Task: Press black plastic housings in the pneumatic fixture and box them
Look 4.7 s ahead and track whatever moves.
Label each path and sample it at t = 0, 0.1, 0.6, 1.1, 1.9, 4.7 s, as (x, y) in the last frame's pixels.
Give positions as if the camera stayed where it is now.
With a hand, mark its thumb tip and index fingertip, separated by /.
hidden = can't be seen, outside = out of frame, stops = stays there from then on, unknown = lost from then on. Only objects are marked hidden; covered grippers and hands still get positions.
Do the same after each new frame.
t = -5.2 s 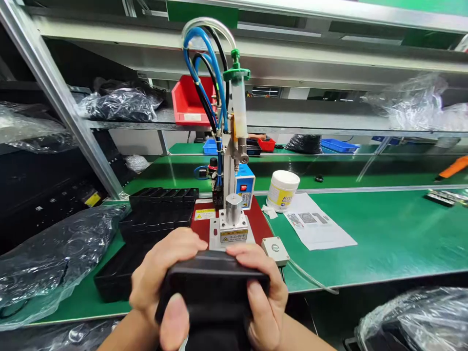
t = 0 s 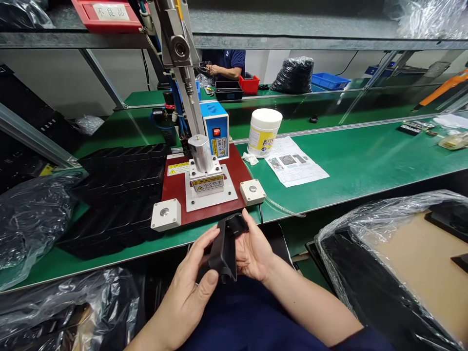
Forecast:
black plastic housing with ribbed face: (224, 248) (222, 248) (213, 236) (199, 168) (205, 141) (207, 140)
left hand: (212, 268)/(215, 232) (209, 269)/(214, 232) (187, 241)/(205, 231) (182, 167)/(180, 155) (183, 119)/(196, 125) (193, 138)/(203, 125)
right hand: (242, 212)/(220, 233) (243, 212)/(220, 233) (241, 211)/(221, 212) (211, 173)/(212, 157) (201, 142)/(203, 135) (297, 187)/(295, 187)

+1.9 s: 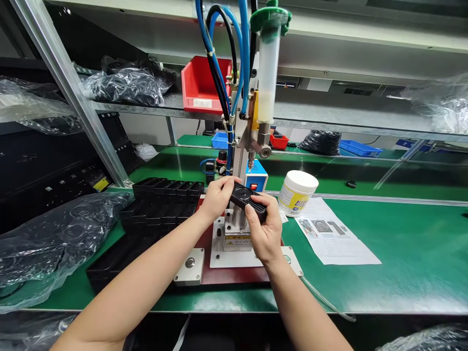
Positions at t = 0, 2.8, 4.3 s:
left hand: (235, 180)/(243, 185) (245, 204)/(257, 195) (197, 281)/(200, 263)
right hand: (250, 207)/(252, 200) (338, 269)/(333, 267) (296, 280)/(291, 261)

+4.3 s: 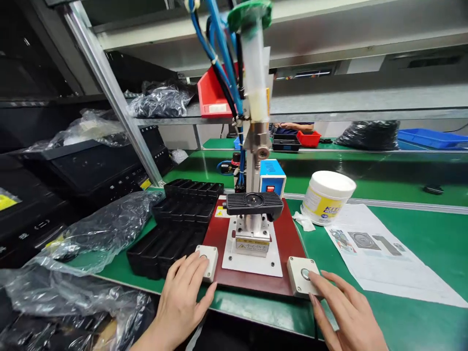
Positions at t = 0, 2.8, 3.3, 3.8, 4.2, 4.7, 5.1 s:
black plastic shell with center hole: hidden hidden hidden outside (285, 328) (272, 345) (258, 320)

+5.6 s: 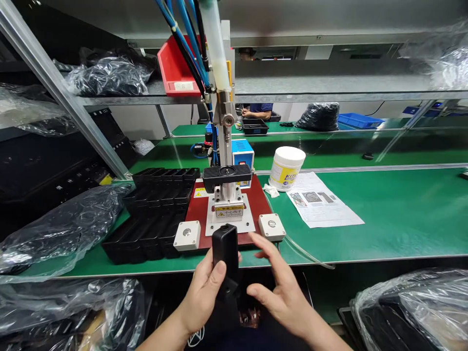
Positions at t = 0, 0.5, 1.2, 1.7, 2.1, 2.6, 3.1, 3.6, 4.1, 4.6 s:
black plastic shell with center hole: (225, 259) (230, 257) (229, 163) (225, 165) (226, 164) (228, 165) (221, 171) (223, 170) (226, 163) (225, 168)
left hand: (224, 262)/(235, 254) (215, 261)/(229, 233) (217, 160)/(220, 158) (211, 163)/(218, 161) (210, 163)/(219, 161) (210, 164)/(218, 161) (209, 165)/(214, 163) (208, 168)/(212, 163) (211, 164)/(215, 157) (209, 166)/(216, 161)
right hand: (248, 293)/(252, 241) (239, 293)/(234, 234) (234, 158)/(229, 158) (238, 155)/(227, 159) (240, 154)/(229, 157) (243, 155)/(231, 157) (244, 155)/(230, 148) (248, 159)/(232, 152) (250, 155)/(239, 152) (246, 158)/(240, 161)

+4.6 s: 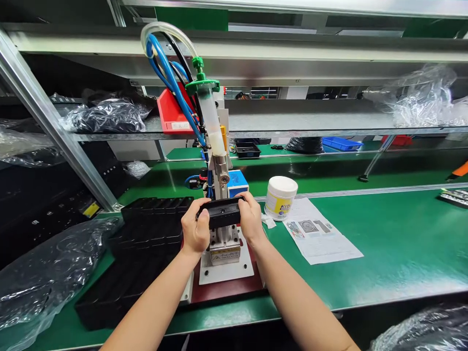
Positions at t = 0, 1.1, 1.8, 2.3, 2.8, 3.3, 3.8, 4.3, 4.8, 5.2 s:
black plastic housing with ribbed face: (222, 219) hidden hidden outside outside outside outside outside outside outside
black plastic shell with center hole: (221, 210) (268, 270) (266, 334) outside outside outside outside outside outside outside
right hand: (242, 199)/(235, 201) (273, 261)/(247, 246) unknown

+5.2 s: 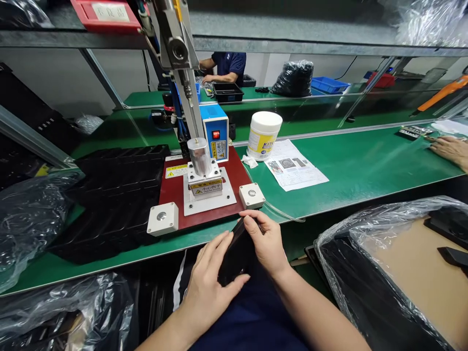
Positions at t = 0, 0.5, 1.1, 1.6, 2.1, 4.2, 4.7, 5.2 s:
black plastic housing with ribbed face: (235, 258) (224, 265) (231, 249) (228, 242) (141, 261) (59, 238) (59, 238) hidden
black plastic shell with center hole: (234, 252) (222, 258) (228, 236) (226, 232) (131, 254) (50, 227) (50, 227) hidden
black plastic housing: hidden hidden hidden hidden hidden outside (209, 237) (200, 139)
left hand: (239, 268)/(232, 233) (223, 275)/(216, 245) (218, 267)/(202, 232) (214, 254)/(206, 228) (128, 307)/(116, 263) outside (207, 245)/(203, 226) (175, 128)/(182, 131)
right hand: (242, 217)/(238, 216) (248, 238)/(236, 228) (255, 204)/(239, 212) (253, 215)/(241, 215) (207, 233)/(198, 212) unknown

